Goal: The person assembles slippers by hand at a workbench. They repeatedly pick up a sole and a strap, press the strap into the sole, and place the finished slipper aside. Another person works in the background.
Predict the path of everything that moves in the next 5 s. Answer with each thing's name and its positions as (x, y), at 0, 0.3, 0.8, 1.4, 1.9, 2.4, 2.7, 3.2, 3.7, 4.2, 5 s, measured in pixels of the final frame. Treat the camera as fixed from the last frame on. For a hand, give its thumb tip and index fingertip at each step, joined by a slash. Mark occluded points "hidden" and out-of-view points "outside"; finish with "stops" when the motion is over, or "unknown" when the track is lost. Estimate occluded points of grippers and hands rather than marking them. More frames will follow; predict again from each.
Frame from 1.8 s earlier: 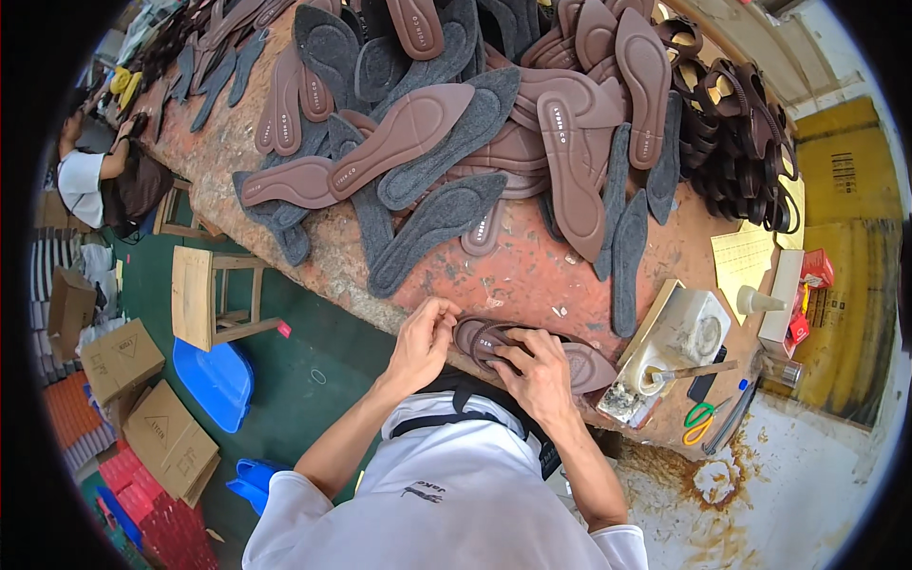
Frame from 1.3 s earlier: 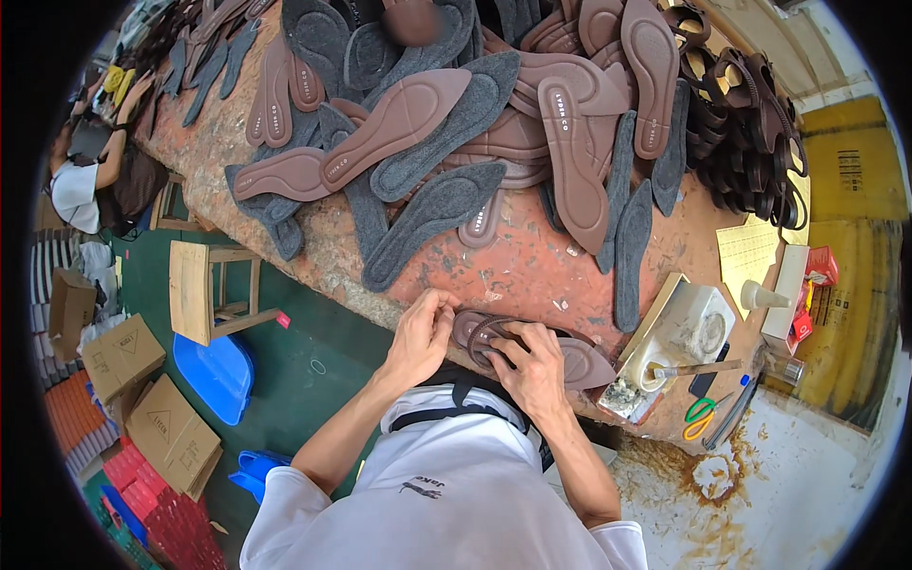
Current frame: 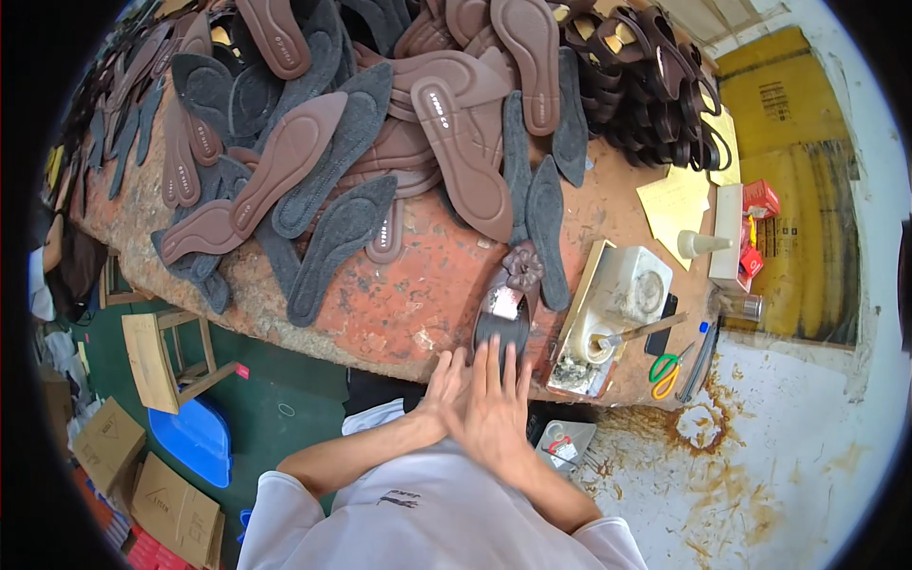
brown slingback shoe with flower: (506, 311) (504, 311) (510, 300) (506, 305) (119, 259) (139, 255) stops
brown insole with grey underside: (500, 336) (501, 321) hidden hidden (118, 268) (137, 261) stops
brown insole with grey underside: (547, 231) (547, 231) (547, 231) (547, 231) (547, 231) (547, 231) (538, 203) (557, 285) (457, 337) (504, 330) (505, 367)
brown insole with grey underside: (289, 160) (289, 160) (289, 160) (289, 160) (289, 160) (289, 160) (347, 134) (367, 171) stops
brown insole with grey underside: (200, 232) (200, 232) (200, 232) (200, 232) (188, 233) (223, 231) (207, 154) (220, 196) (231, 226) stops
brown insole with grey underside: hidden hidden hidden hidden hidden hidden hidden hidden (217, 302) (246, 298) (246, 298)
left hand: (487, 394)/(484, 375) (489, 391)/(485, 367) (499, 383)/(487, 367) (509, 371)/(502, 346) (149, 263)/(138, 256) (224, 266)/(206, 259) (287, 161)/(227, 165) (301, 231)/(242, 217) (329, 252)/(299, 222) (623, 150)/(625, 140) (416, 393)/(389, 355)
right hand: (457, 380)/(486, 336) (438, 385)/(492, 333) (455, 333)/(505, 286) (452, 321)/(494, 277) (219, 257)/(200, 216) (301, 275)/(297, 234) (527, 250)/(558, 224) (564, 302)/(579, 269) (467, 337)/(473, 329) (461, 346)/(468, 337) (517, 396)/(528, 378)

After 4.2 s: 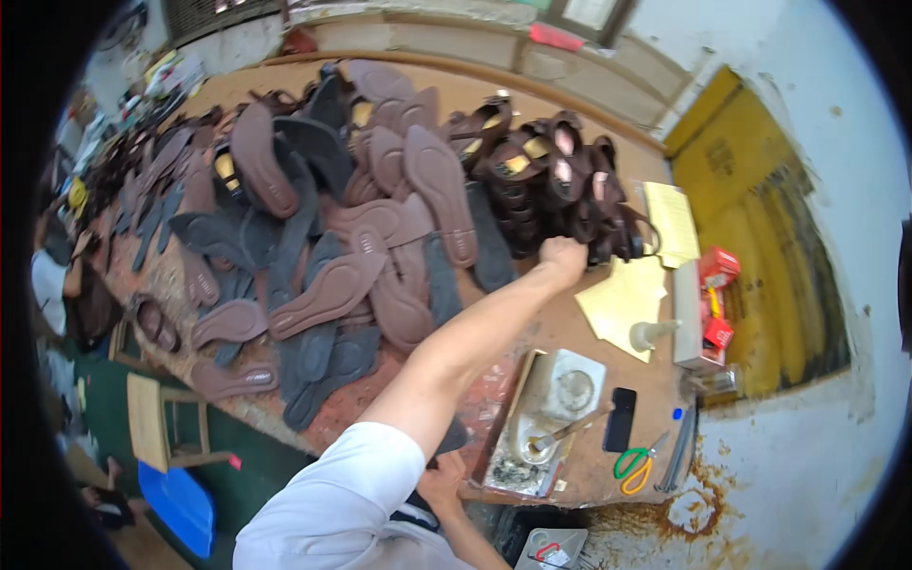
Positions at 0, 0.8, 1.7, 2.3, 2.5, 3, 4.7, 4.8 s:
brown slingback shoe with flower: hidden (400, 444) (400, 448) (419, 448) (440, 420) (474, 399) (164, 291) (169, 286)
brown insole with grey underside: (453, 435) (441, 462) (413, 447) (420, 448) (434, 450) hidden (168, 295) (173, 290)
left hand: (572, 263)/(575, 253) (366, 478)/(343, 440) (369, 454)/(351, 430) (377, 461)/(377, 450) (436, 495)/(431, 475) (494, 469)/(493, 443) (194, 326)/(184, 311) (192, 325)/(184, 309)
right hand: (413, 446)/(420, 439) (455, 489)/(460, 472) (417, 463)/(414, 439) (446, 450)/(458, 417) (438, 445)/(438, 431) (420, 426)/(467, 394) (331, 429)/(321, 397) (339, 426)/(326, 392)

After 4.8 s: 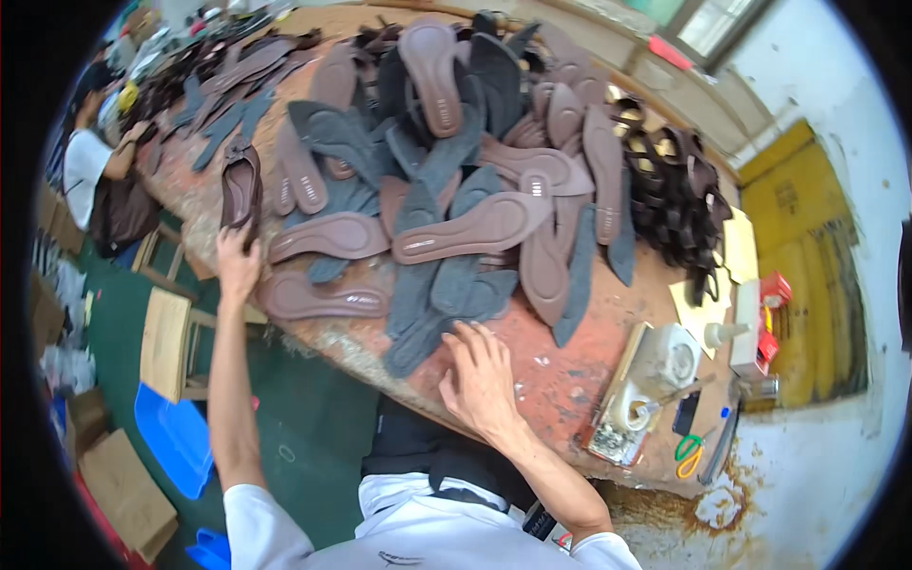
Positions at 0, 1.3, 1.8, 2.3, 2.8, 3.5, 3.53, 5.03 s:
brown slingback shoe with flower: hidden (651, 309) (583, 368) (583, 368) (511, 416) (509, 416) (510, 416) (562, 378)
brown slingback shoe with flower: hidden (634, 275) (525, 304) (560, 268) stops
brown slingback shoe with flower: hidden (613, 309) (539, 341) (558, 310) stops
brown slingback shoe with flower: hidden (703, 269) (650, 284) stops
brown insole with grey underside: hidden (579, 446) (593, 451) (631, 430) (534, 409) (523, 408) (524, 407) (562, 385)
left hand: (255, 241)/(249, 221) (596, 326)/(584, 311) (481, 373)/(477, 361) (531, 424)/(545, 363) (439, 395)/(437, 380) (462, 407)/(450, 379) (463, 407)/(451, 378) (536, 465)/(538, 440)
right hand: (444, 374)/(442, 334) (562, 468)/(592, 461) (575, 464)/(598, 460) (603, 460)/(630, 455) (528, 431)/(529, 418) (508, 431)/(509, 414) (507, 433)/(509, 412) (504, 417)/(559, 376)

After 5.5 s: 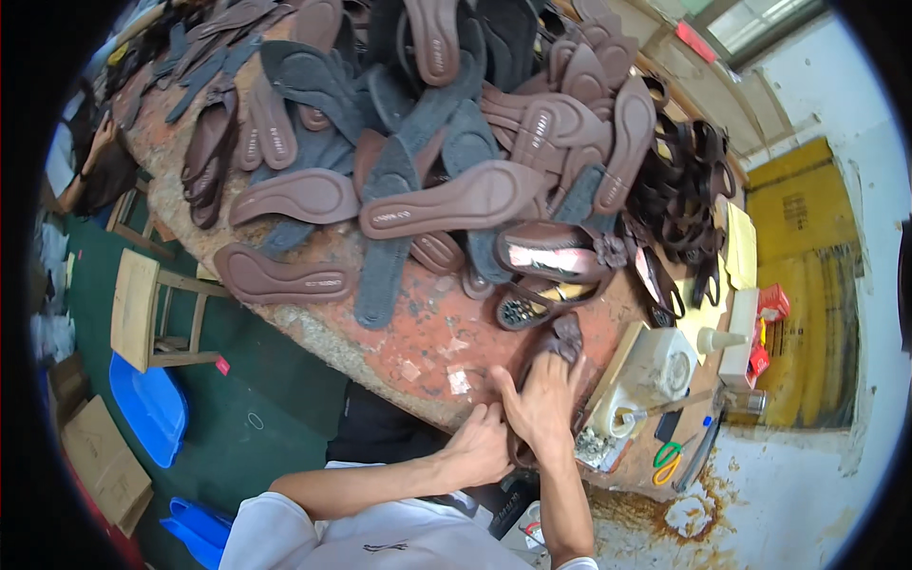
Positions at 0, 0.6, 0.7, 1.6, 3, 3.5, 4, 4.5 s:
brown slingback shoe with flower: (547, 373) (363, 252) (213, 64) (207, 127) stops
brown slingback shoe with flower: (556, 252) (556, 252) (556, 252) (556, 252) (475, 412) (477, 416) (488, 414) (532, 377)
brown insole with grey underside: (417, 269) (231, 91) (214, 72) hidden hidden hidden hidden hidden
brown insole with grey underside: (453, 201) (453, 201) (453, 201) (666, 237) (502, 406) (489, 404) (483, 406) (526, 393)
grey felt-backed insole: hidden hidden hidden (469, 191) (495, 286) stops
left hand: (515, 461)/(514, 438) (338, 362)/(337, 327) (233, 163)/(223, 131) (476, 314)/(479, 282) (390, 388)/(394, 377) (421, 403)/(406, 372) (421, 406)/(422, 389) (490, 466)/(494, 446)
right hand: (498, 374)/(540, 358) (619, 425)/(601, 383) (604, 408)/(583, 385) (639, 294)/(688, 266) (491, 431)/(491, 416) (476, 426)/(476, 412) (502, 411)/(540, 385) (453, 448)/(516, 394)

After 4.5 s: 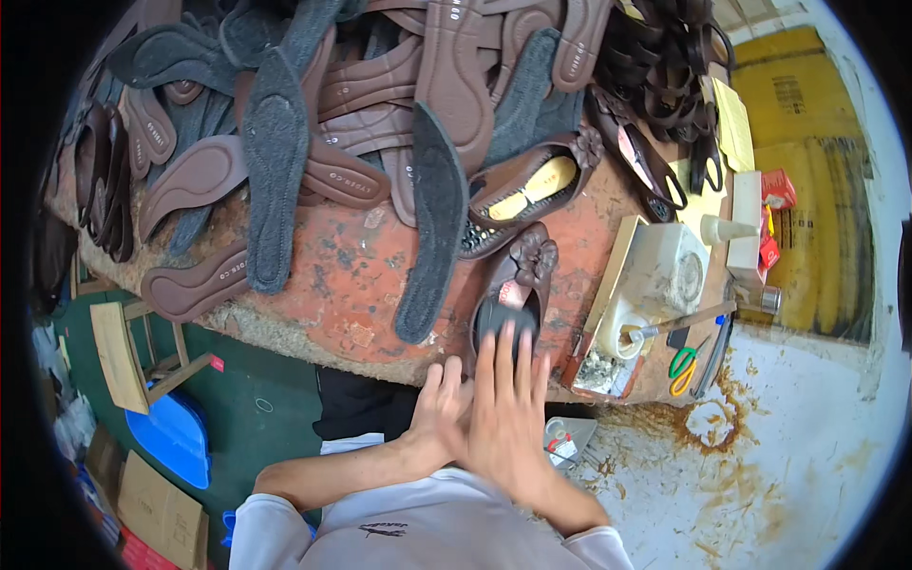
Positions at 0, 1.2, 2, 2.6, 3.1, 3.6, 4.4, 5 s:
brown slingback shoe with flower: (510, 299) (393, 325) (92, 174) (75, 173) stops
brown slingback shoe with flower: (527, 191) (527, 191) (527, 191) (527, 191) (527, 191) (520, 279) (509, 266) (449, 356)
brown insole with grey underside: hidden hidden hidden (560, 60) (727, 244) (665, 366) (613, 406) (483, 355)
brown insole with grey underside: hidden hidden hidden hidden (615, 216) (577, 326) (375, 111) (375, 111)
grey felt-backed insole: (433, 221) (433, 221) (433, 221) (433, 221) (449, 178) stops
left hand: (487, 410)/(486, 386) (380, 444)/(378, 402) (128, 226)/(109, 209) (444, 274)/(458, 229) (497, 263)/(503, 222) (501, 404)/(492, 335) (470, 330)/(457, 262) (353, 334)/(351, 314)
right hand: (435, 406)/(493, 328) (663, 350)/(640, 309) (345, 309)/(341, 273) (550, 21)/(556, 15) (785, 192)/(761, 187) (749, 349)/(743, 302) (621, 408)/(631, 367) (452, 382)/(449, 362)

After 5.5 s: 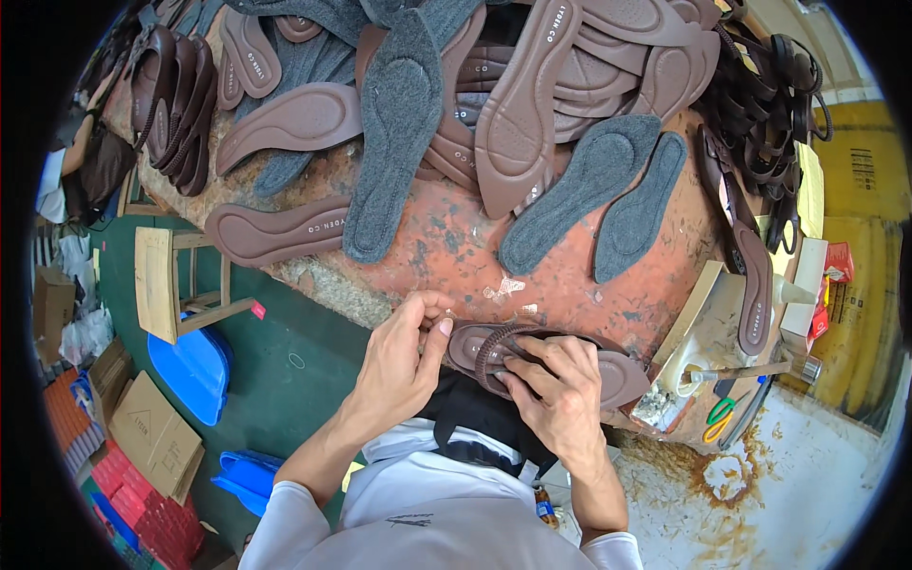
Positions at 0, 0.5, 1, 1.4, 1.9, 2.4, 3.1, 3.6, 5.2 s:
brown slingback shoe with flower: (530, 363) (529, 367) (537, 363) (555, 371) (607, 308) (618, 310) hidden (148, 50) hidden
brown slingback shoe with flower: (720, 185) (720, 185) (720, 185) (720, 185) (720, 185) (720, 185) (720, 185) (720, 185) (646, 288)
brown insole with grey underside: (546, 363) (546, 367) (531, 361) (540, 367) (596, 323) hidden hidden hidden hidden
brown insole with grey underside: (638, 207) (638, 207) (638, 207) (638, 207) (638, 207) (638, 207) (638, 207) (616, 260) (589, 491)
left hand: (444, 322)/(444, 303) (462, 345)/(454, 302) (460, 339)/(455, 301) (485, 400)/(489, 378) (540, 410)/(557, 371) (557, 411)/(565, 379) (132, 58)/(118, 60) (191, 118)/(181, 96) (605, 368)/(622, 306)
right hand: (508, 381)/(512, 363) (499, 381)/(504, 360) (554, 369)/(606, 353) (567, 363)/(594, 338) (511, 379)/(598, 321) (533, 337)/(612, 302) (592, 312)/(641, 262) (552, 344)/(568, 314) (532, 501)/(574, 480)

